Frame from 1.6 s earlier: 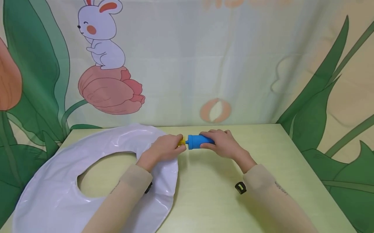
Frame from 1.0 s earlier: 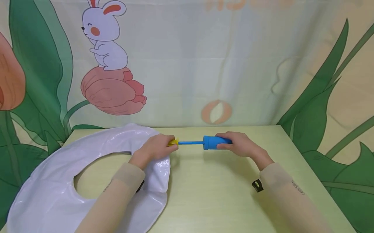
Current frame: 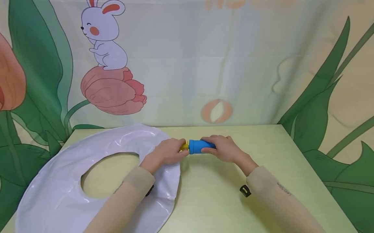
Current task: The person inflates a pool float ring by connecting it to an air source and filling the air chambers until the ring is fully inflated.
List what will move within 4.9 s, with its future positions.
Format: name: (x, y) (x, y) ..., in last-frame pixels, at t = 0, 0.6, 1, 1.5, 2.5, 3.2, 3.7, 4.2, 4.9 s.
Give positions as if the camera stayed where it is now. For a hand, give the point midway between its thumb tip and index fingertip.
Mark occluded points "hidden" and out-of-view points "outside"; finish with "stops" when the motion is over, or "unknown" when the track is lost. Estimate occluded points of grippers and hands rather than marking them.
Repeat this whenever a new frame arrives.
white inflatable pool ring: (66, 185) (60, 185) (61, 185) (64, 185) (63, 186) (58, 185) (58, 185) (65, 185) (56, 187)
blue hand pump with yellow nozzle: (195, 147) (216, 142) (209, 142) (198, 144) (200, 144) (206, 142) (213, 141) (195, 144) (215, 140)
left hand: (180, 146) (171, 143) (175, 144) (177, 146) (178, 145) (169, 144) (171, 144) (180, 143) (170, 142)
right hand: (196, 142) (217, 137) (209, 138) (200, 140) (201, 140) (209, 141) (214, 138) (196, 141) (215, 137)

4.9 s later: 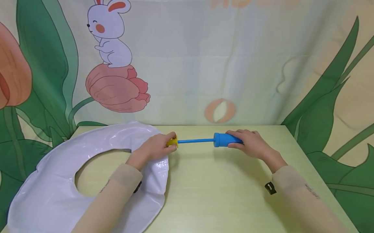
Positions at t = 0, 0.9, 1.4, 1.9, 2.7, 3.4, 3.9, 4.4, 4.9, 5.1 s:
white inflatable pool ring: (60, 183) (70, 182) (60, 182) (63, 181) (63, 179) (64, 181) (65, 181) (62, 181) (66, 182) (70, 181)
blue hand pump with yellow nozzle: (218, 140) (200, 143) (217, 139) (208, 138) (209, 140) (203, 141) (203, 141) (218, 140) (203, 142) (198, 142)
left hand: (172, 141) (182, 142) (171, 140) (176, 140) (174, 140) (178, 142) (177, 141) (173, 140) (182, 143) (184, 143)
right hand: (219, 137) (202, 139) (218, 136) (209, 136) (211, 137) (204, 138) (204, 138) (219, 136) (204, 138) (199, 139)

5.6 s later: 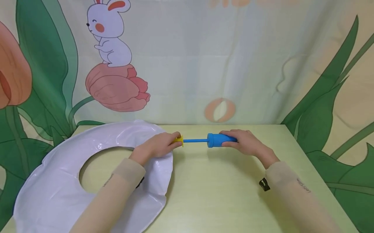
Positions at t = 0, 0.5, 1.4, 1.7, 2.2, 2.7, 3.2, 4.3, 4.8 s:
blue hand pump with yellow nozzle: (212, 140) (217, 140) (207, 141) (219, 138) (203, 138) (205, 141) (221, 142) (211, 141) (214, 140)
right hand: (213, 137) (217, 136) (209, 136) (219, 135) (204, 134) (206, 136) (221, 136) (212, 137) (214, 136)

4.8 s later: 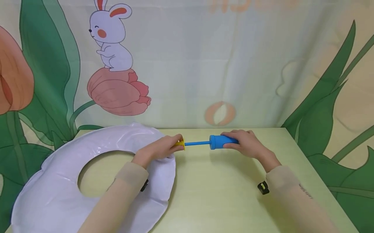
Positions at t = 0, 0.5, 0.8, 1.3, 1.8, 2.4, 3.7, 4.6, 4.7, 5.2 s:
white inflatable pool ring: (63, 184) (70, 183) (66, 182) (64, 182) (72, 182) (63, 182) (64, 181) (73, 180) (71, 180) (64, 180)
blue hand pump with yellow nozzle: (214, 142) (199, 147) (212, 142) (214, 144) (198, 146) (219, 141) (219, 138) (196, 142) (197, 141) (218, 137)
left hand: (180, 144) (185, 145) (179, 143) (178, 145) (184, 146) (176, 143) (175, 141) (184, 141) (182, 140) (174, 139)
right hand: (214, 138) (201, 141) (213, 138) (214, 139) (200, 141) (220, 137) (220, 137) (199, 139) (201, 138) (219, 135)

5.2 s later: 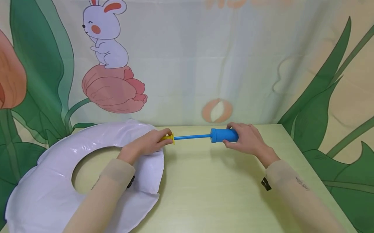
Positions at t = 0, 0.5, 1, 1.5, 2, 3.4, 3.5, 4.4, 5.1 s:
white inflatable pool ring: (57, 180) (62, 180) (58, 180) (55, 179) (69, 178) (69, 178) (67, 178) (61, 178) (63, 177)
blue hand pump with yellow nozzle: (215, 135) (198, 140) (204, 140) (214, 136) (195, 139) (197, 144) (200, 143) (203, 140) (214, 141)
left hand: (171, 138) (180, 140) (175, 140) (174, 138) (183, 138) (184, 141) (182, 141) (177, 141) (176, 143)
right hand: (216, 133) (201, 137) (206, 138) (216, 134) (199, 136) (200, 140) (202, 140) (205, 139) (215, 140)

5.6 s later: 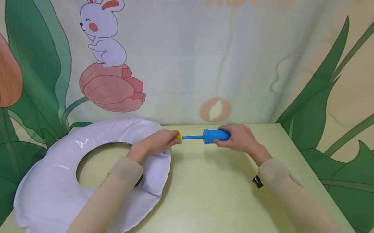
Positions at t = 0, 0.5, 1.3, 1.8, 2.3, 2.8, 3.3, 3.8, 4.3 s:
blue hand pump with yellow nozzle: (208, 137) (196, 141) (210, 138) (196, 140) (216, 134) (207, 135) (199, 138) (217, 135) (207, 137)
right hand: (209, 135) (198, 138) (211, 138) (199, 138) (217, 134) (209, 134) (202, 136) (218, 135) (208, 135)

